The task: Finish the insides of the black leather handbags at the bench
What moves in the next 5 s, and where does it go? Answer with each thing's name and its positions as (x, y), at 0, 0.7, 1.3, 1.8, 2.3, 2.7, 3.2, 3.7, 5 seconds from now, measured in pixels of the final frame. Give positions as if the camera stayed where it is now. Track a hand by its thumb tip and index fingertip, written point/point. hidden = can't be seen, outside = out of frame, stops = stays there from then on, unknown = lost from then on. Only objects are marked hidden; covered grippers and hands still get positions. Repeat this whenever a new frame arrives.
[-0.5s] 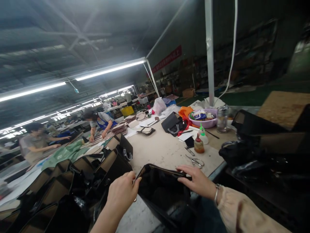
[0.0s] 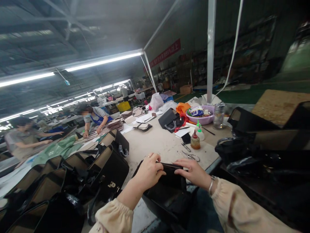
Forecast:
left hand: (165, 172)/(162, 172) (163, 166)/(161, 169) (162, 164)/(160, 166) (163, 164)/(160, 166) (163, 162)/(161, 164) (163, 161)/(161, 162) (164, 163)/(161, 164) (157, 164)/(156, 166) (157, 161)/(154, 163)
right hand: (176, 171)/(172, 166) (174, 167)/(177, 172) (171, 171)/(170, 165) (171, 164)/(175, 168) (170, 163)/(175, 168) (172, 168)/(170, 161) (170, 161)/(175, 166) (170, 162)/(176, 166) (162, 160)/(166, 164)

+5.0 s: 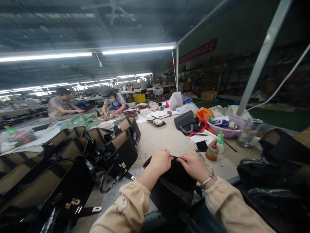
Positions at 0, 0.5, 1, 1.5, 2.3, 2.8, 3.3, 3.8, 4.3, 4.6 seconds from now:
black leather handbag: (173, 188) (172, 188) (172, 188) (172, 187) (172, 189) (171, 188) (167, 187) stops
left hand: (173, 157)/(169, 159) (167, 158)/(164, 161) (166, 155)/(163, 158) (166, 155)/(163, 158) (165, 156)/(162, 159) (165, 156)/(162, 159) (163, 155)/(161, 158) (163, 162)/(160, 164) (159, 155)/(155, 160) (159, 155)/(155, 159)
right hand: (179, 159)/(182, 164) (180, 159)/(183, 164) (179, 160)/(184, 165) (179, 160)/(183, 165) (175, 161)/(180, 165) (187, 164)/(191, 170) (168, 157)/(169, 159) (168, 157)/(170, 159) (167, 157)/(170, 161) (167, 158)/(170, 162)

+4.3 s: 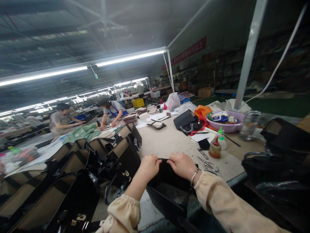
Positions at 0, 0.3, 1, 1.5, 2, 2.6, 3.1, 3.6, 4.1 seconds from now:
black leather handbag: (170, 192) (170, 193) (170, 195) (183, 203) (190, 205) (188, 205) (186, 203) (186, 206) (186, 202)
left hand: (160, 160)/(157, 165) (160, 160)/(157, 164) (160, 161)/(158, 164) (171, 168)/(168, 168) (174, 161)/(169, 163) (171, 161)/(168, 162) (171, 160)/(168, 162) (170, 163)/(167, 163) (167, 172)/(170, 165)
right hand: (168, 161)/(172, 165) (169, 161)/(172, 165) (163, 160)/(166, 162) (177, 164)/(180, 168) (181, 165)/(185, 171) (176, 166)/(181, 169) (174, 161)/(179, 165) (176, 170)/(183, 171) (174, 162)/(178, 165)

